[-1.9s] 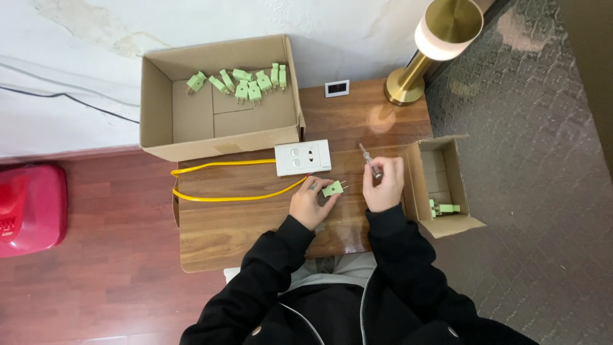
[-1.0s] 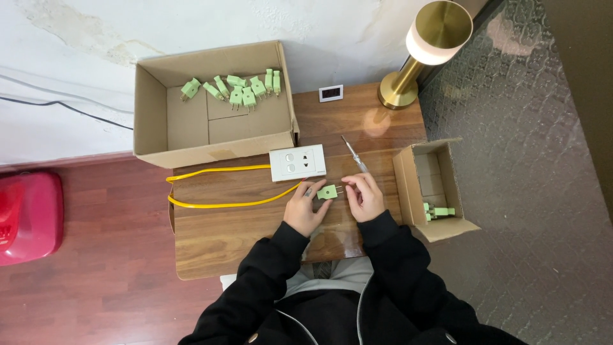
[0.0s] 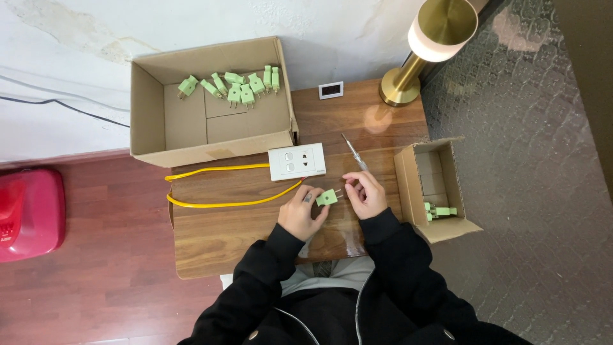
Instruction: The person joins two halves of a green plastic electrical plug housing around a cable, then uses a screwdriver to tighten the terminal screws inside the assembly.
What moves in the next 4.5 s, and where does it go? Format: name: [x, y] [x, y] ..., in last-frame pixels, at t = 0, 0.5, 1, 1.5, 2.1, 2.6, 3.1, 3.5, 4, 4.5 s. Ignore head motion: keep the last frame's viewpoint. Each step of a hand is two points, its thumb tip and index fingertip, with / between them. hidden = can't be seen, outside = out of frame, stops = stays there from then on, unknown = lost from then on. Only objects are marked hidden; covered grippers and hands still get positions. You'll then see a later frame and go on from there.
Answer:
green plug housing cover half: [327, 197] [325, 202] [326, 202] [328, 201] [336, 184] [337, 182] [335, 183] [335, 185] [338, 180] [339, 179]
right hand: [347, 184]/[344, 178] [330, 208]/[333, 193] [330, 209]/[330, 195] [331, 208]/[331, 194] [340, 190]/[341, 176] [343, 186]/[341, 175] [344, 184]/[336, 178] [339, 187]/[335, 182] [344, 183]/[341, 179] [347, 186]/[343, 183]

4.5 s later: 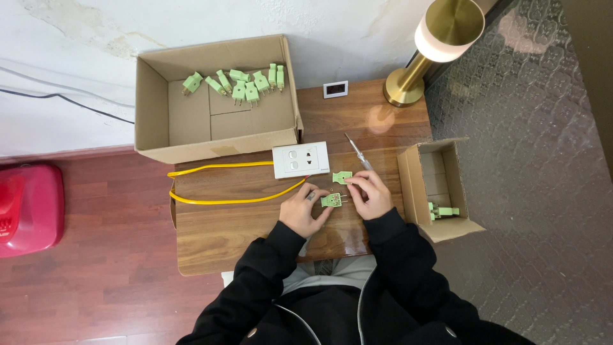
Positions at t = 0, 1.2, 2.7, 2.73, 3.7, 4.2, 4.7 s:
metal plug prong: [344, 196] [343, 195] [339, 185] stops
metal plug prong: [344, 201] [344, 201] [342, 201] [342, 201] [344, 188] [343, 188] hidden
left hand: [330, 209]/[327, 196] [330, 208]/[328, 195] [329, 208]/[327, 195] [329, 208]/[327, 195] [329, 207]/[328, 195] [329, 207]/[327, 194] [305, 192]/[309, 189]
right hand: [349, 185]/[346, 182] [347, 193]/[346, 193] [342, 201]/[345, 201] [342, 201]/[345, 201] [349, 191]/[348, 191] [347, 190]/[347, 189] [338, 199]/[340, 191]

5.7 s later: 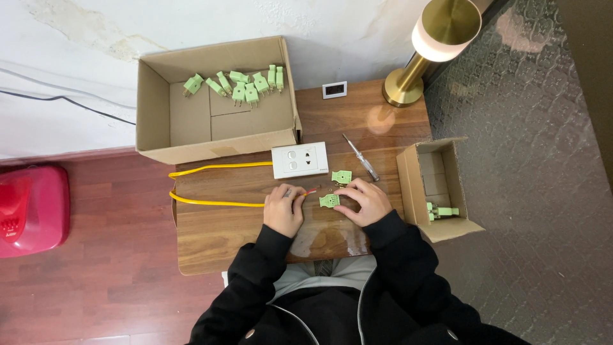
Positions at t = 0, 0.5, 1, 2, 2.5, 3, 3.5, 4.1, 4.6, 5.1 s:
metal plug prong: hidden hidden hidden hidden [345, 190] [346, 190] [340, 202] stops
left hand: [302, 196]/[304, 195] [315, 204]/[317, 204] stops
right hand: [333, 207]/[336, 193] [334, 207]/[336, 194] [333, 206]/[336, 194] [334, 206]/[336, 194] [348, 192]/[348, 190] [350, 192]/[350, 190] [341, 202]/[344, 204] [342, 203]/[341, 204] stops

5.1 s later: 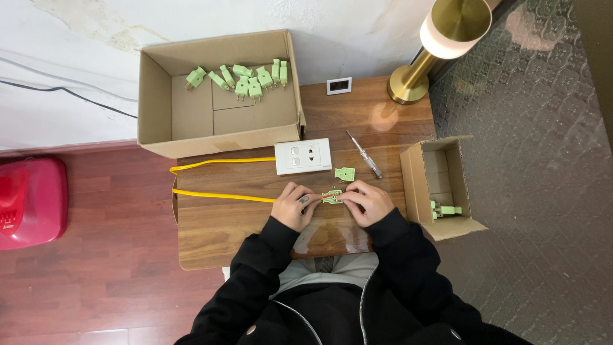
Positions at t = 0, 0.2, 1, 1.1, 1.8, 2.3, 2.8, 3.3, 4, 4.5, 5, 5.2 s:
right hand: [345, 198]/[341, 200] [348, 193]/[341, 190] [352, 185]/[351, 184] [351, 186]/[351, 184] [346, 191]/[344, 192] [349, 193]/[342, 194] [339, 199]/[341, 194] [339, 198]/[341, 193] [350, 182]/[346, 173] [357, 180]/[352, 171] [350, 183]/[355, 168] [350, 185]/[355, 172]

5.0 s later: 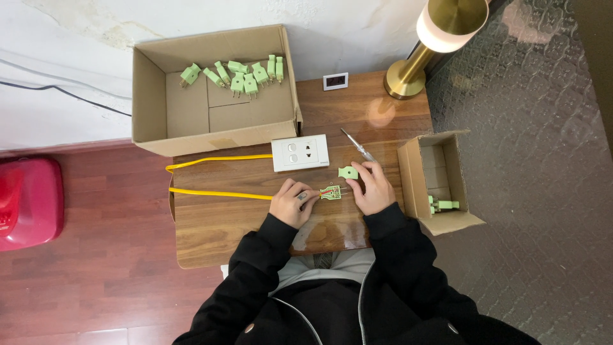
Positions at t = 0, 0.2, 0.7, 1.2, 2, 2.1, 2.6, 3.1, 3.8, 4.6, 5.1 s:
green plug housing cover half: [349, 172] [348, 174] [333, 193] stops
left hand: [317, 195]/[317, 194] [316, 194]/[317, 193] [317, 195]/[318, 195] [317, 196]/[318, 196] [323, 198]/[320, 190] [329, 202]/[325, 191] [329, 203]/[327, 196] [330, 200]/[327, 203] [326, 190]/[328, 191] [328, 184]/[327, 183] [325, 190]/[322, 187]
right hand: [347, 178]/[352, 164] [347, 181]/[353, 167] [331, 200]/[334, 185] [330, 202]/[332, 187] [329, 205]/[332, 190] [329, 206]/[332, 191] [332, 203]/[333, 194] [336, 202]/[340, 199] [332, 201]/[335, 190] stops

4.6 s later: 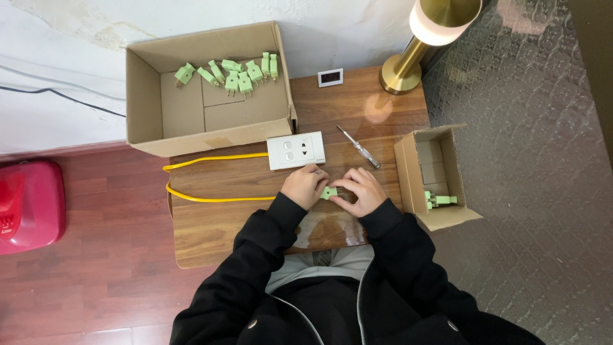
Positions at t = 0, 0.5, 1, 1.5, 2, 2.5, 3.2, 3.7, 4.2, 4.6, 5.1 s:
green plug housing base half: [329, 193] [330, 193] [331, 193] [332, 193] [330, 193] [331, 192] [333, 196] [325, 187] [325, 176] stops
green plug housing cover half: [329, 194] [330, 194] [331, 193] [332, 193] [330, 194] [331, 193] [333, 196] [324, 185] [325, 174] stops
left hand: [325, 181]/[325, 179] [322, 187]/[320, 184] [325, 196]/[324, 193] [326, 196]/[325, 193] [324, 202]/[325, 195] [324, 200]/[325, 196] [324, 201]/[327, 197] [323, 194]/[322, 185] [321, 183]/[321, 175] stops
right hand: [330, 198]/[333, 187] [330, 198]/[332, 187] [329, 197]/[331, 187] [329, 197]/[332, 187] [329, 198]/[331, 187] [329, 198]/[331, 186] [330, 206]/[331, 189] [341, 182]/[337, 172] [337, 181]/[338, 179] stops

